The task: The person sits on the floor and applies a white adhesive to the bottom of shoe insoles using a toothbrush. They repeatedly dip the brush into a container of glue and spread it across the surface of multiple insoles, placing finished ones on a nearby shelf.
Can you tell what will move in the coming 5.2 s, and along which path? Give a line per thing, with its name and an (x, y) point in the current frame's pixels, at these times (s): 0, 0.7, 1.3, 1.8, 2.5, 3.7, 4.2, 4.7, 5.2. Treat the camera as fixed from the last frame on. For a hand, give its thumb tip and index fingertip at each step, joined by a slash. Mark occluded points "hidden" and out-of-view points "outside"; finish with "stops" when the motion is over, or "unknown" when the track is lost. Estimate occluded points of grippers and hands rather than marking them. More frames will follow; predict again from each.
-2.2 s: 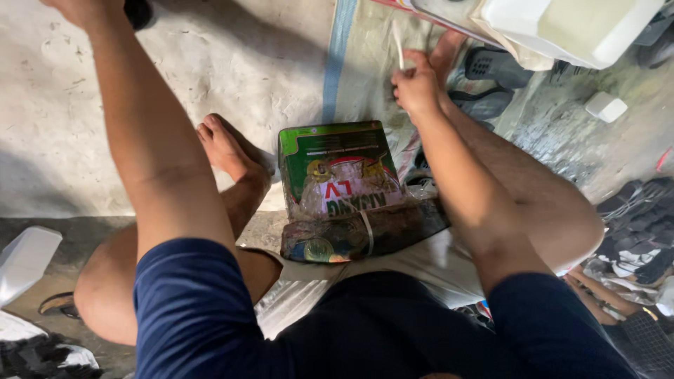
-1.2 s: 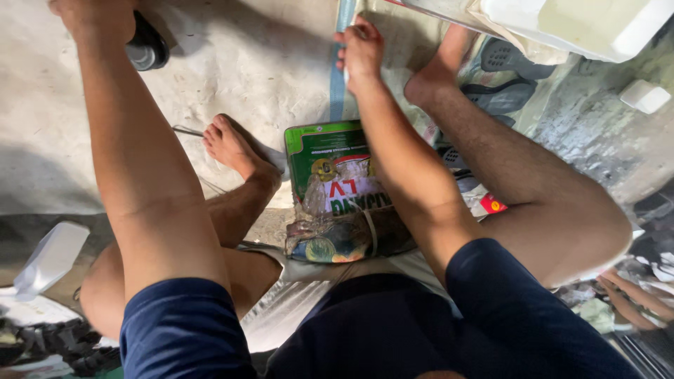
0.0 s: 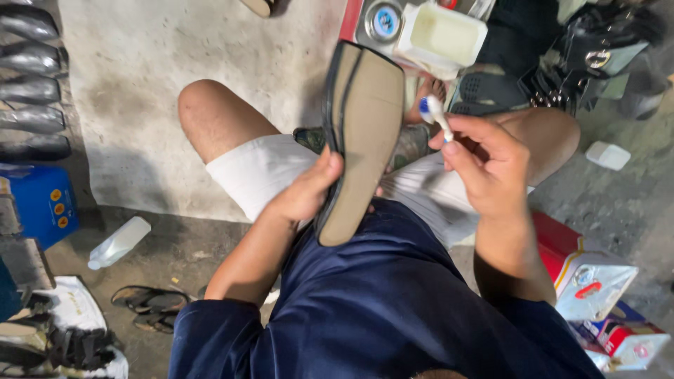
white and blue toothbrush: (448, 135) (450, 129) (436, 151) (425, 170) (409, 190) (490, 110) (393, 81) (381, 93) (374, 100)
stack of tan insoles with black edges: (360, 139) (391, 164) (387, 161) (378, 143) (350, 128) (412, 84) (213, 2) (220, 21) (240, 15)
left hand: (332, 155)/(368, 140) (374, 194)/(396, 154) (365, 183)/(396, 148) (352, 149)/(392, 122) (326, 114)/(356, 85) (336, 140)/(384, 102) (246, 59)/(196, 39) (240, 70)/(198, 65) (251, 54)/(229, 58)
right hand: (449, 146)/(451, 122) (452, 131)/(451, 120) (441, 148)/(435, 142) (429, 159)/(422, 157) (410, 187)/(406, 183) (475, 98)/(468, 99) (399, 93)/(420, 69) (391, 97)/(387, 93) (373, 100)/(375, 95)

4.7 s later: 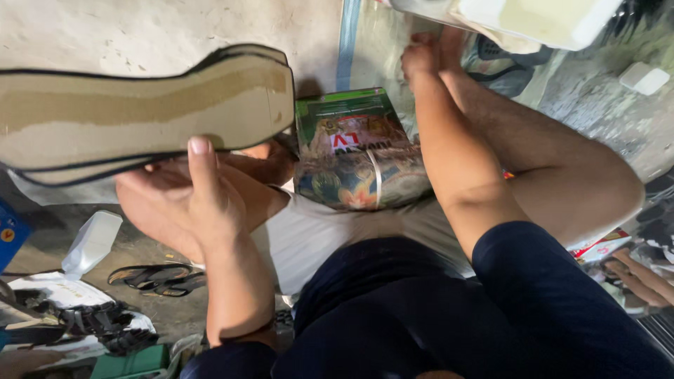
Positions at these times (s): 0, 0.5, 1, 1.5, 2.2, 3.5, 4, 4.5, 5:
white and blue toothbrush: (400, 51) (378, 26) (383, 58) (363, 36) (517, 169) outside outside outside (513, 128)
stack of tan insoles with black edges: (137, 118) (162, 89) (168, 100) (162, 109) (305, 169) outside outside outside (353, 233)
left hand: (196, 138)/(113, 129) (209, 117)/(162, 95) (205, 134)/(133, 111) (193, 140)/(140, 115) (321, 202)/(238, 154) outside outside outside (296, 210)/(383, 200)
right hand: (405, 32)/(399, 21) (375, 27)/(379, 17) (397, 23)/(393, 25) (366, 19)/(361, 15) (520, 181)/(512, 163) outside outside outside (519, 142)/(523, 118)

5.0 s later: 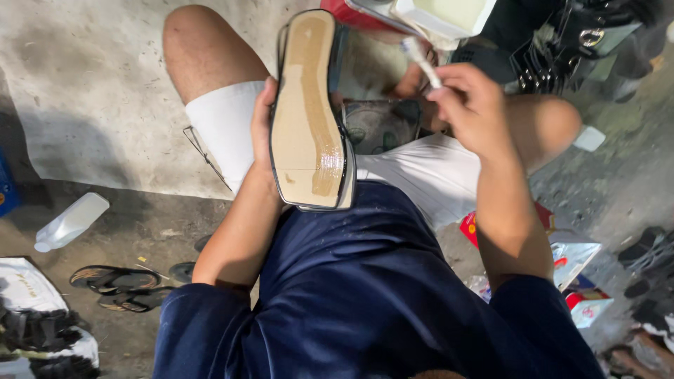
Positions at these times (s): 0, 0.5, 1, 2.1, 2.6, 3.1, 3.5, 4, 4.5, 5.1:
white and blue toothbrush: (434, 80) (386, 94) (368, 102) (328, 76) (410, 88) (445, 107) (440, 141) (414, 176) (406, 183) (403, 185)
stack of tan insoles with black edges: (311, 114) (271, 85) (273, 71) (270, 89) (314, 91) (389, 158) (391, 153) (372, 128) (370, 113) (378, 133)
left hand: (270, 75)/(333, 82) (223, 74)/(276, 73) (227, 59)/(290, 76) (230, 81)/(288, 92) (279, 84)/(330, 86) (370, 161)/(386, 101) (370, 155)/(389, 99) (356, 113)/(359, 62) (340, 81)/(356, 41) (360, 89)/(406, 110)
right hand: (439, 90)/(439, 73) (383, 91)/(380, 93) (373, 81)/(373, 80) (332, 57)/(332, 60) (410, 92)/(408, 85) (447, 117)/(450, 103) (438, 141)/(441, 132) (413, 173)/(415, 166) (407, 181)/(406, 177) (408, 176)/(402, 174)

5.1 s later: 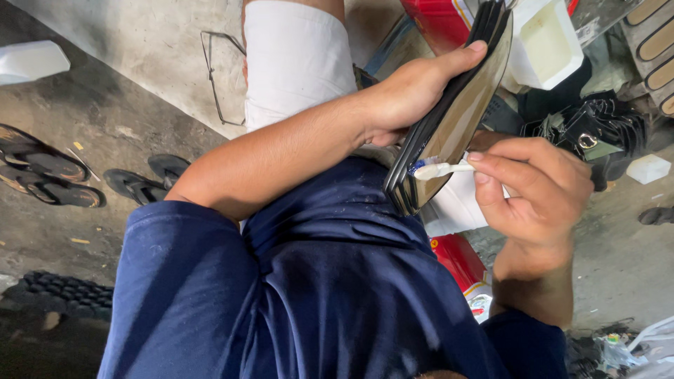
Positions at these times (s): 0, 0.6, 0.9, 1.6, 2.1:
white and blue toothbrush: (470, 166) (480, 196) (498, 181) (506, 145) (473, 184)
stack of tan insoles with black edges: (455, 105) (460, 113) (459, 102) (463, 97) (404, 151)
left hand: (478, 43)/(493, 98) (483, 40)/(499, 88) (458, 32)/(499, 77) (460, 36)/(501, 79) (451, 95)/(439, 152)
right hand: (479, 161)/(479, 154) (484, 189)/(483, 185) (493, 181)/(501, 174) (512, 150)/(522, 150) (486, 187)/(525, 164)

